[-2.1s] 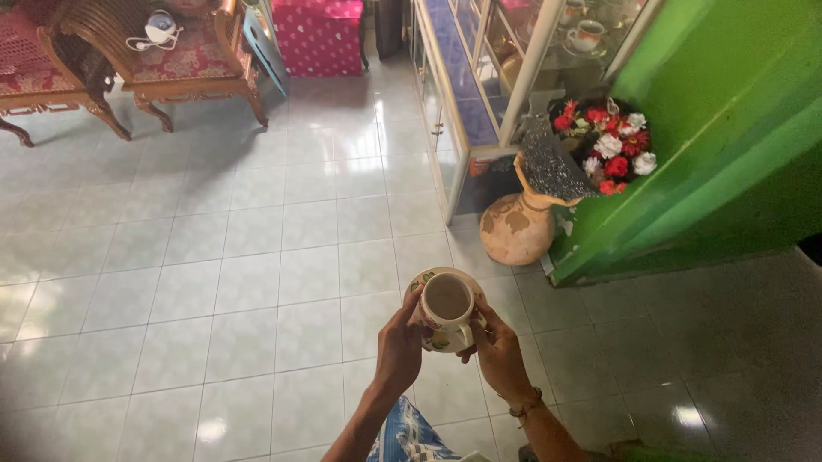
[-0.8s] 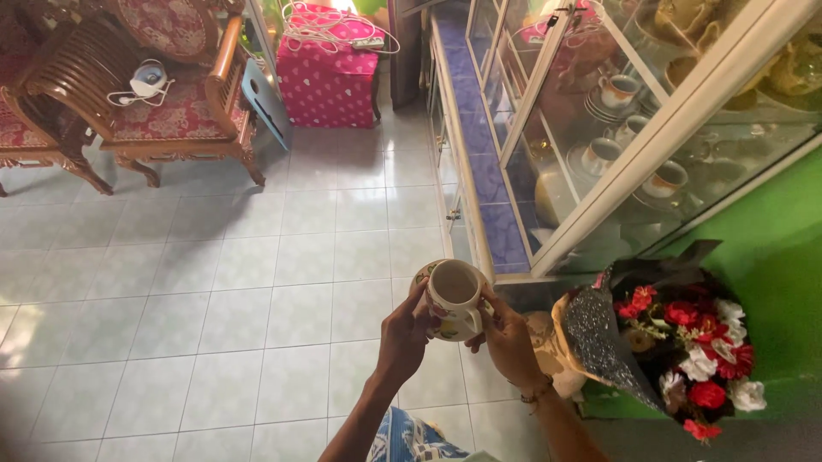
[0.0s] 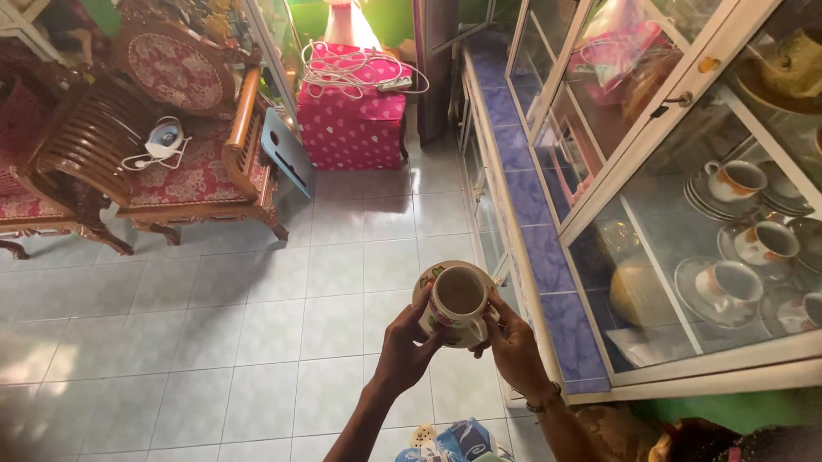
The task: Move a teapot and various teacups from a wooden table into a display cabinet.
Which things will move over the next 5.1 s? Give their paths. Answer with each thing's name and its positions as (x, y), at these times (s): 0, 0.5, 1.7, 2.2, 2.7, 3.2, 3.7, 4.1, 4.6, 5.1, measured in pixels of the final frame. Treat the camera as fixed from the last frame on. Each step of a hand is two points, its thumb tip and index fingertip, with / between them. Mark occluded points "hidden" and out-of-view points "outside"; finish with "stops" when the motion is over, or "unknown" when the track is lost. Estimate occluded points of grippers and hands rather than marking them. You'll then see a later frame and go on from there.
white fruit-patterned teacup with saucer: (457, 303) (453, 168) outside outside outside outside outside outside outside outside
left hand: (445, 333)/(431, 281) (446, 203)/(433, 164) (405, 34)/(401, 10) outside outside outside outside outside outside outside
right hand: (485, 316)/(482, 288) (476, 194)/(476, 178) (430, 30)/(432, 26) outside outside outside outside outside outside outside

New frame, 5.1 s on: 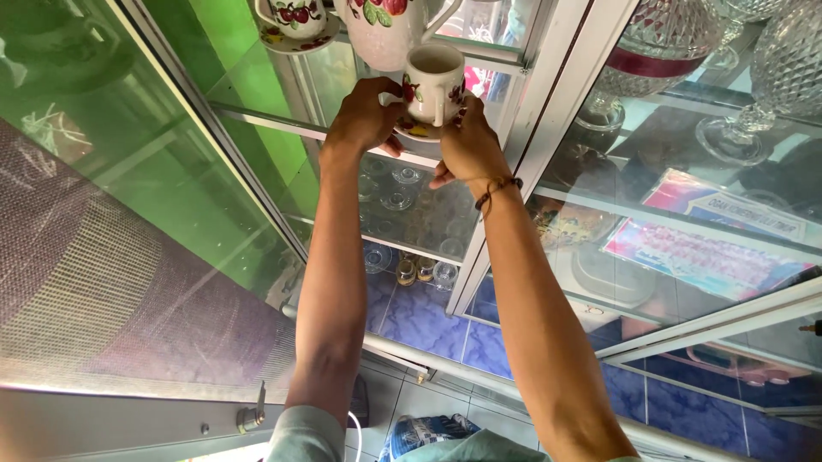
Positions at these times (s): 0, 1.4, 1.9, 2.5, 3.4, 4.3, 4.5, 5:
white fruit-patterned teacup with saucer: (433, 91) (462, 64) (474, 46) (474, 29) (478, 26) hidden hidden hidden
left hand: (406, 104)/(405, 95) (422, 88)/(418, 82) (452, 65)/(427, 63) (460, 61)/(448, 65) (401, 90)/(408, 77) (565, 445)/(565, 425) outside outside
right hand: (450, 129)/(459, 94) (431, 165)/(460, 116) (445, 136)/(441, 98) (451, 110)/(436, 82) (436, 136)/(437, 106) (626, 434)/(634, 403) outside outside

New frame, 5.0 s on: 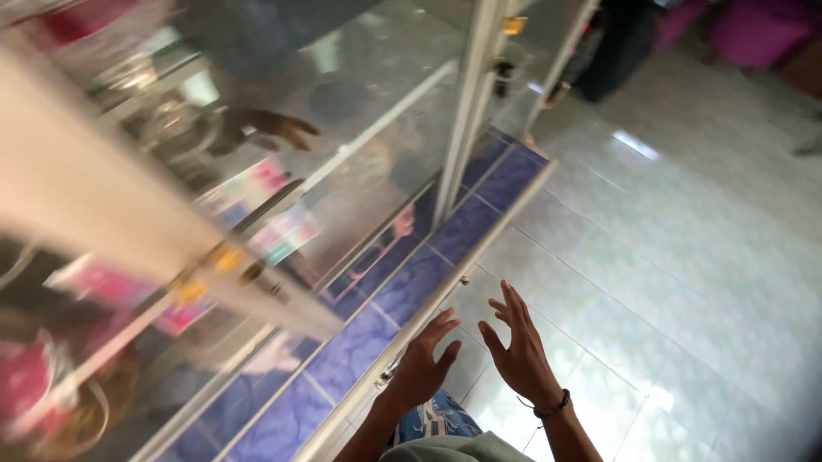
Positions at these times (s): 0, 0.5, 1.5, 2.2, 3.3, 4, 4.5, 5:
left hand: (461, 345)/(458, 325) (515, 318)/(520, 301) (716, 228)/(708, 237) outside outside outside outside outside
right hand: (482, 326)/(504, 281) (561, 328)/(586, 293) (748, 243)/(774, 214) outside outside outside outside outside

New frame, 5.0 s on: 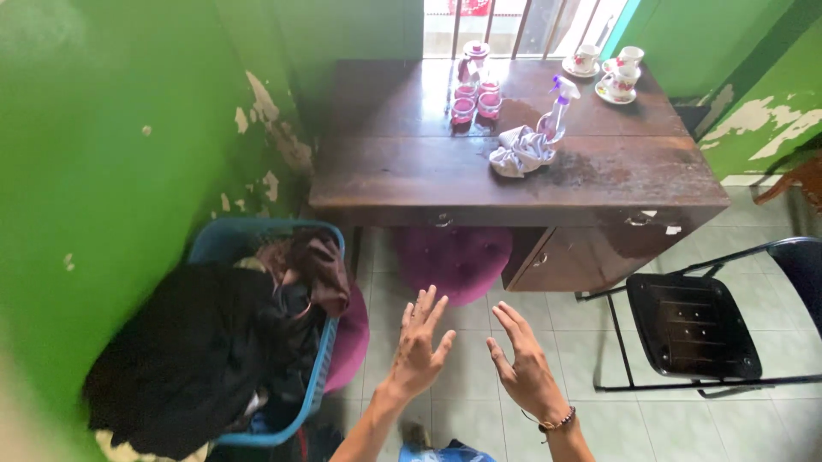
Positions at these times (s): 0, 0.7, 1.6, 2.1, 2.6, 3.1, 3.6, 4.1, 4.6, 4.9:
white fruit-patterned teacup with saucer: (583, 62) (583, 62) (583, 62) (583, 62) (583, 62) (583, 62) outside outside outside outside
white fruit-patterned teacup with saucer: (625, 63) (625, 63) (625, 63) (625, 63) (625, 63) (625, 63) (528, 18) (534, 16) (523, 20) (515, 20)
left hand: (451, 337)/(443, 299) (481, 216)/(476, 193) (445, 35)/(447, 28) (458, 3)/outside (472, 4)/(467, 4) (473, 6)/(465, 10) outside/(466, 3) (466, 6)/(464, 12) (454, 22)/(452, 29) (449, 25)/(448, 30)
right hand: (491, 344)/(497, 309) (516, 227)/(524, 202) (498, 25)/(502, 25) (520, 15)/(521, 17) outside (561, 12)/(560, 11) (537, 6)/(536, 7) (543, 10)/(543, 11) (537, 19)/(535, 17) (530, 25)/(529, 21)

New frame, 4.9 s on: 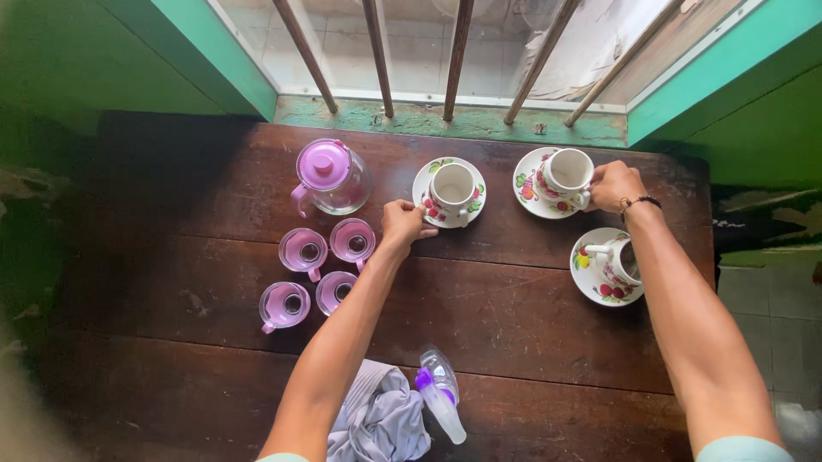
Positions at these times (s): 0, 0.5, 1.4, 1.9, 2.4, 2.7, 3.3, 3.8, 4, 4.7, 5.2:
white fruit-patterned teacup with saucer: (557, 181) (531, 192) (538, 186) (538, 186) (538, 186) (538, 186) (538, 186) (538, 186) hidden hidden hidden
white fruit-patterned teacup with dark inside and saucer: (613, 266) (613, 266) (620, 242) (567, 245) (518, 255) (502, 253) (282, 277) (98, 325) (27, 332) outside outside
left hand: (425, 205)/(424, 209) (424, 208)/(422, 213) (501, 233)/(502, 240) (499, 244)/(500, 247) (478, 254)/(486, 248) (462, 254)/(472, 242) (275, 260)/(285, 246) (143, 332)/(150, 318) (98, 347)/(107, 339) outside outside
right hand: (586, 198)/(586, 184) (557, 210)/(556, 205) (627, 263)/(632, 257) (579, 265)/(581, 252) (536, 269)/(536, 255) (527, 267)/(528, 247) (360, 269)/(373, 245) (210, 302)/(214, 285) (138, 299)/(136, 284) (24, 381)/(8, 382) outside

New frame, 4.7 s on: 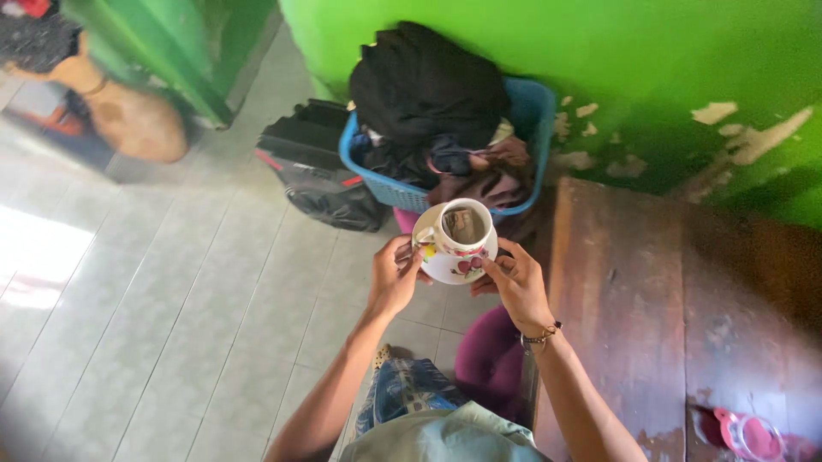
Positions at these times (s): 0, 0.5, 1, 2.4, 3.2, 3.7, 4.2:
white fruit-patterned teacup with dark inside and saucer: (457, 237) (341, 236) (189, 236) outside outside outside outside
left hand: (422, 250)/(424, 241) (308, 256)/(309, 248) (157, 266)/(161, 258) outside outside outside outside
right hand: (486, 260)/(486, 242) (372, 251)/(371, 234) (225, 242)/(228, 223) outside outside outside outside

